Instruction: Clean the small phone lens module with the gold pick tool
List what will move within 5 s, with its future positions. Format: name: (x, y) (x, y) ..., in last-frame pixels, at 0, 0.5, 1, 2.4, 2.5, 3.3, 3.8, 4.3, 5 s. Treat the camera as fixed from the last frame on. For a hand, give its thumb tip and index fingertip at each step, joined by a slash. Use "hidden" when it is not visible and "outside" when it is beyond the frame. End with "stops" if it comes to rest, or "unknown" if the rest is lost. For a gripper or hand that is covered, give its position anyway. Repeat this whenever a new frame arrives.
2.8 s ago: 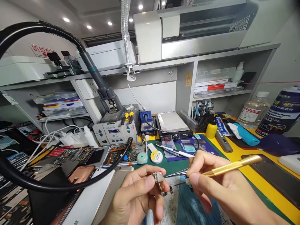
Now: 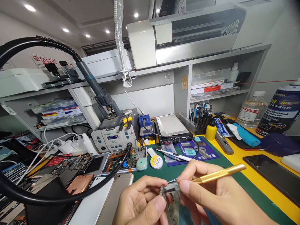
gold pick tool: (209, 178) (211, 176) (214, 163) (195, 150) (194, 151) (189, 159) (201, 146) (212, 138) (189, 204)
small silver lens module: hidden hidden hidden (137, 167) (136, 167) (135, 166) (141, 171) (154, 172) (136, 154)
right hand: (172, 188)/(184, 193) (174, 186)/(188, 193) (182, 166)/(186, 175) (180, 153)/(183, 158) (179, 155)/(183, 162) (173, 164)/(178, 171) (181, 150)/(183, 154) (186, 140)/(183, 140) (163, 200)/(157, 188)

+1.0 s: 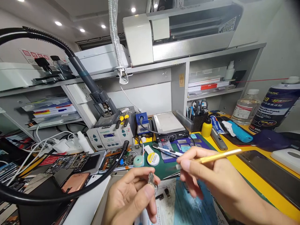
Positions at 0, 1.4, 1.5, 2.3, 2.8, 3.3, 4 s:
gold pick tool: (209, 159) (191, 146) (190, 148) (185, 156) (197, 143) (207, 135) (184, 198)
small silver lens module: hidden (133, 164) (132, 164) (131, 164) (137, 168) (150, 169) (132, 152)
right hand: (178, 162)/(182, 171) (176, 150)/(179, 155) (175, 152)/(179, 158) (169, 161)/(174, 167) (177, 147)/(179, 151) (183, 137)/(179, 137) (160, 196)/(153, 185)

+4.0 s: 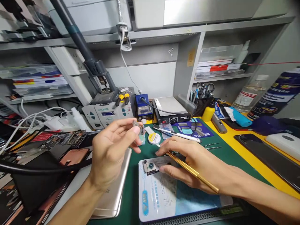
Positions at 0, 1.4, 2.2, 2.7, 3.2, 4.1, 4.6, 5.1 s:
gold pick tool: (190, 170) (186, 154) (183, 159) (183, 154) (174, 172) (174, 175) (184, 157) (194, 134)
small silver lens module: (138, 126) (152, 138) (152, 139) (149, 137) (142, 133) (139, 132) (136, 130) (145, 140)
camera module with black flex cable: (152, 167) (152, 167) (152, 167) (152, 167) (150, 167) (150, 166) (156, 157) (169, 142)
left hand: (141, 127)/(138, 121) (154, 141)/(152, 137) (154, 141)/(152, 137) (155, 141)/(153, 137) (148, 136)/(145, 132) (145, 136)/(143, 132) (142, 133)/(141, 130) (150, 145)/(151, 136)
right hand: (165, 168)/(158, 159) (158, 162)/(166, 176) (157, 164)/(163, 171) (157, 162)/(164, 169) (158, 170)/(150, 165) (159, 169)/(152, 168) (160, 162)/(162, 155) (168, 137)/(167, 141)

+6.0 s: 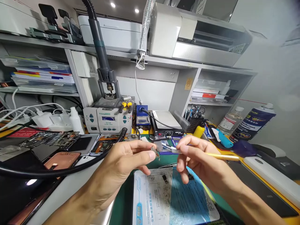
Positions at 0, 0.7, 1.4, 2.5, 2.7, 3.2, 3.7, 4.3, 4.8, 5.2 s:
gold pick tool: (209, 155) (202, 152) (200, 152) (202, 155) (202, 154) (202, 153) (202, 152) (203, 152) (203, 149) (198, 147)
small silver lens module: (155, 152) (157, 153) (158, 154) (157, 152) (157, 153) (157, 153) (157, 153) (158, 154) (158, 156) (161, 158)
left hand: (160, 150)/(162, 149) (164, 154)/(162, 151) (167, 156)/(163, 152) (163, 154)/(163, 148) (163, 154)/(163, 149) (161, 154)/(162, 150) (162, 153)/(162, 151) (162, 154)/(162, 151) (164, 158)/(160, 154) (166, 162)/(162, 156)
right hand: (181, 145)/(181, 149) (177, 144)/(180, 154) (177, 145)/(179, 153) (177, 154)/(176, 158) (178, 154)/(176, 156) (177, 153)/(176, 156) (178, 151)/(177, 157) (178, 151)/(177, 156) (183, 139)/(181, 148) (182, 140)/(178, 146)

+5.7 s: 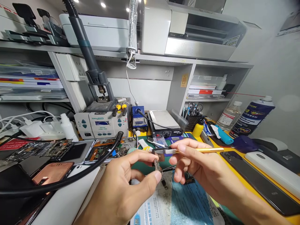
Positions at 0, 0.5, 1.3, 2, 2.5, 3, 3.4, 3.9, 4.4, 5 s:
gold pick tool: (196, 150) (199, 153) (199, 156) (205, 153) (204, 153) (204, 152) (203, 154) (200, 154) (201, 152) (212, 139)
small silver lens module: (157, 166) (157, 165) (157, 166) (155, 164) (153, 162) (153, 161) (155, 164) (157, 167) (157, 167) (144, 187)
left hand: (162, 170)/(158, 162) (162, 171)/(158, 162) (163, 170)/(160, 163) (159, 166)/(158, 163) (157, 163)/(157, 159) (158, 163)/(159, 159) (160, 167)/(158, 163) (161, 169)/(160, 163) (162, 171)/(158, 165) (143, 189)/(150, 180)
right hand: (179, 146)/(174, 150) (180, 145)/(176, 152) (178, 157)/(178, 156) (184, 152)/(182, 154) (185, 154)/(183, 156) (185, 153)/(183, 154) (186, 153)/(183, 154) (184, 155)/(181, 155) (185, 154)/(181, 153) (191, 135)/(185, 136)

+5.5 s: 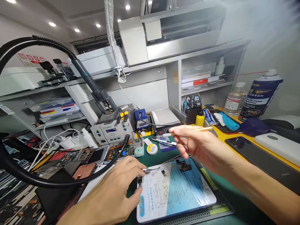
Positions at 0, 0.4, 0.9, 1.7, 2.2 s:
left hand: (138, 185)/(146, 182) (130, 206)/(143, 196) (132, 207)/(146, 196) (136, 191)/(143, 183) (138, 182)/(143, 176)

